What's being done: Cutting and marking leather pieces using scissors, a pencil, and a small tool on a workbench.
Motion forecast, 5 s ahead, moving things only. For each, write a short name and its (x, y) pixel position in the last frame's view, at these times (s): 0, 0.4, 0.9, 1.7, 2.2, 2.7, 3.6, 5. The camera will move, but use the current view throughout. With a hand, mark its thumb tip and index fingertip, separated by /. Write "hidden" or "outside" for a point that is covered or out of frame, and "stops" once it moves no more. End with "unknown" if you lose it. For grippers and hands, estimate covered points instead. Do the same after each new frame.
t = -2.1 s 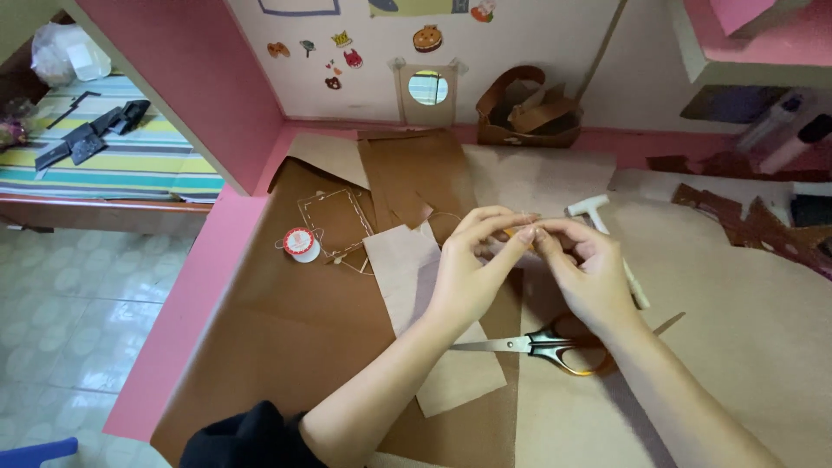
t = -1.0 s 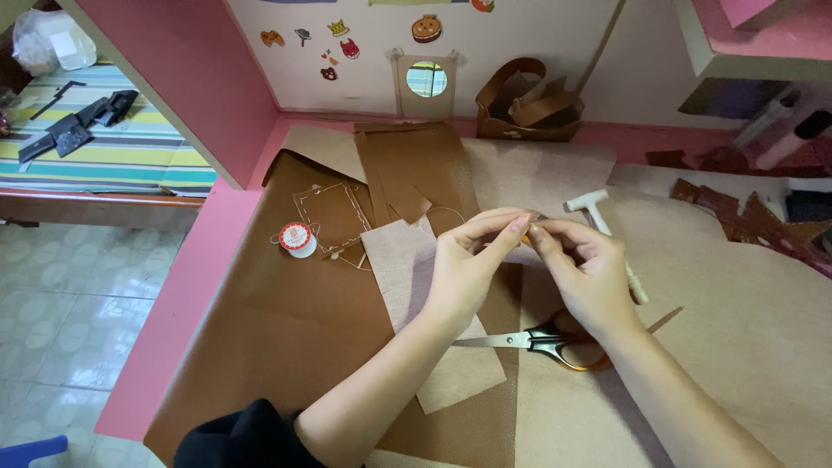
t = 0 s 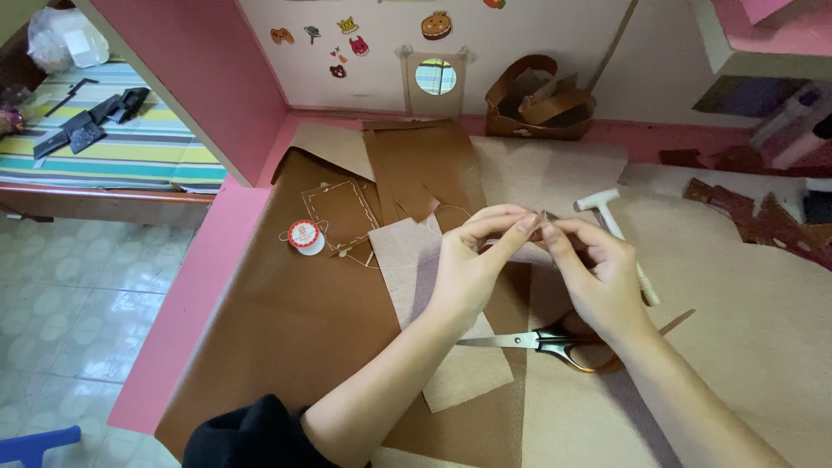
thin beige thread: (542, 217) (547, 223) (547, 226) (555, 228) (536, 231) (520, 234) (531, 225) hidden
small sewing needle: (541, 214) hidden hidden hidden hidden (515, 195) (506, 180) hidden
left hand: (532, 222)/(536, 213) (540, 228)/(541, 219) (543, 231)/(547, 220) (548, 235)/(551, 222) (537, 230)/(545, 225) (512, 204)/(527, 214) (506, 192)/(519, 192) (476, 190)/(483, 187)
right hand: (547, 226)/(535, 229) (554, 222)/(536, 234) (553, 217)/(531, 246) (561, 221)/(543, 254) (554, 226)/(537, 253) (535, 247)/(527, 250) (552, 237)/(544, 230) (526, 263)/(532, 259)

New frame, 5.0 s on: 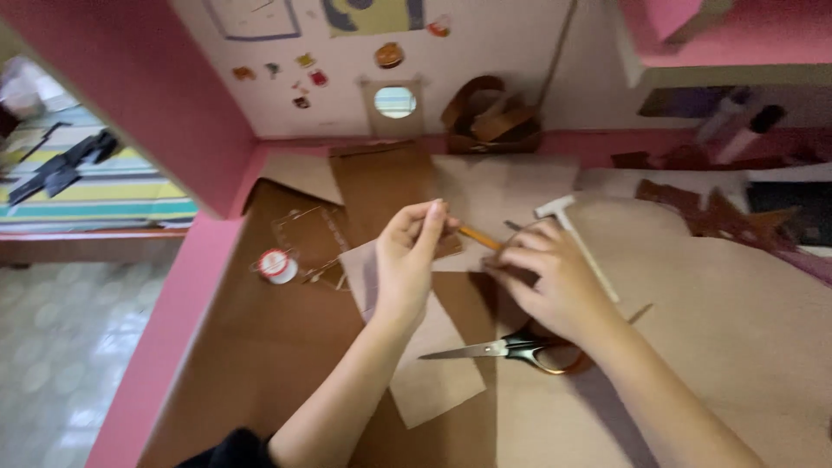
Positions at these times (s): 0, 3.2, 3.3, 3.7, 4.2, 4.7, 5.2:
thin beige thread: hidden hidden (436, 205) (481, 222) (477, 224) (480, 230) (484, 235)
left hand: (438, 208)/(445, 204) (396, 235)/(400, 220) (420, 218)/(428, 214) (476, 232)/(477, 228) (476, 238)/(469, 217) (477, 240)/(463, 202) (478, 244)/(468, 218)

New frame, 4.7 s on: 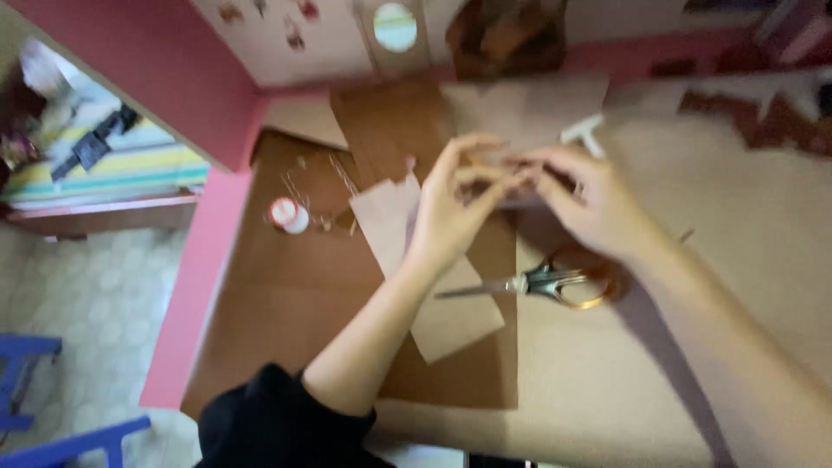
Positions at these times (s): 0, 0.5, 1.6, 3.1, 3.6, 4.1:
left hand: (515, 183)/(496, 138) (517, 188)/(503, 158) (506, 182)/(513, 175) stops
right hand: (527, 179)/(511, 163) (529, 170)/(529, 171) (548, 150)/(550, 150) (526, 162)/(523, 163) (531, 160)/(528, 165) (525, 165)/(519, 167)

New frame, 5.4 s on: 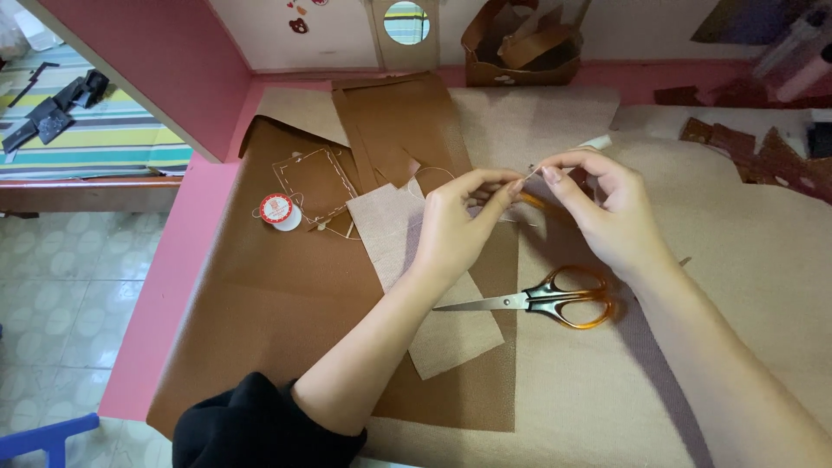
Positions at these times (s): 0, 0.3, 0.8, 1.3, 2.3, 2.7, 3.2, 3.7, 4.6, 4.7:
left hand: (522, 184)/(523, 174) (523, 187)/(525, 178) (519, 183)/(521, 173) (526, 193)/(530, 179) stops
right hand: (546, 170)/(538, 165) (549, 172)/(542, 169) (547, 176)/(541, 174) (538, 179)/(535, 174) (540, 184)/(533, 181) (539, 185)/(533, 183) (542, 178)/(539, 177) (540, 191)/(540, 190) (540, 185)/(535, 182) (540, 185)/(533, 182)

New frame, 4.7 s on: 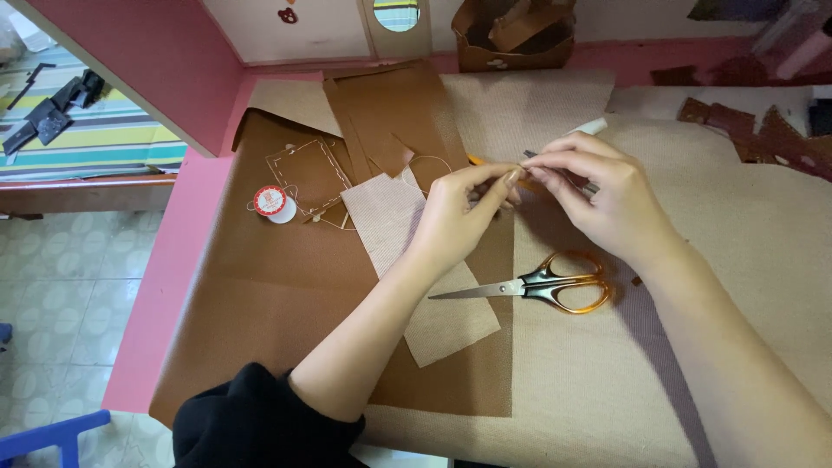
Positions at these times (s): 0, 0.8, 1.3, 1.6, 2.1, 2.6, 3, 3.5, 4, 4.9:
thin beige thread: (521, 168) (517, 170) (510, 204) (517, 211) (518, 212) (518, 214) (515, 216) (518, 213) (514, 193) (520, 172)
left hand: (511, 178)/(523, 167) (513, 180)/(526, 180) (509, 182)/(514, 187) (518, 177)/(528, 171) (515, 184)/(531, 179) (513, 187)/(529, 180) (513, 191)/(529, 182) (513, 183)/(528, 177) (510, 172)/(521, 167) (512, 171)/(523, 167)
right hand: (531, 169)/(523, 166) (533, 175)/(525, 166) (552, 213)/(544, 198) unknown

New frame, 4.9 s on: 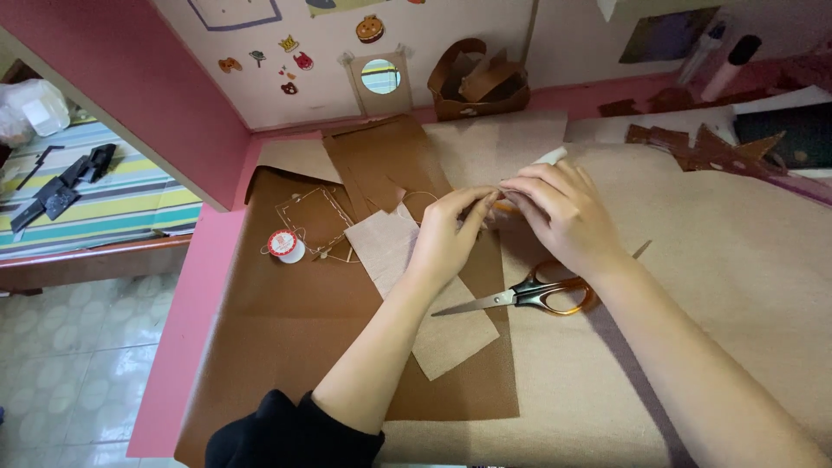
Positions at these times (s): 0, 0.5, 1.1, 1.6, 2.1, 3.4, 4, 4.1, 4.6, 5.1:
thin beige thread: (499, 196) (498, 196) (498, 194) (501, 195) (497, 192) (501, 188) (462, 214) (465, 219) (468, 217) (474, 215)
small sewing needle: hidden hidden hidden hidden (494, 189) (495, 185) (461, 161) (460, 159) (441, 154) (443, 157)
left hand: (492, 196)/(501, 192) (491, 199)/(502, 196) (490, 197)/(502, 200) (496, 196)/(503, 196) (492, 194)/(502, 194) (492, 194)/(497, 190) (456, 169)/(468, 164) (455, 169)/(466, 163) (438, 166)/(448, 162) (441, 167)/(450, 164)
right hand: (508, 191)/(506, 187) (509, 193)/(506, 191) (513, 194)/(508, 190) (509, 195)/(505, 190) (518, 191)/(516, 182) (522, 189)/(517, 186) (469, 238)/(477, 220) (471, 235)/(478, 224) (468, 230)/(468, 225) (496, 233)/(501, 229)

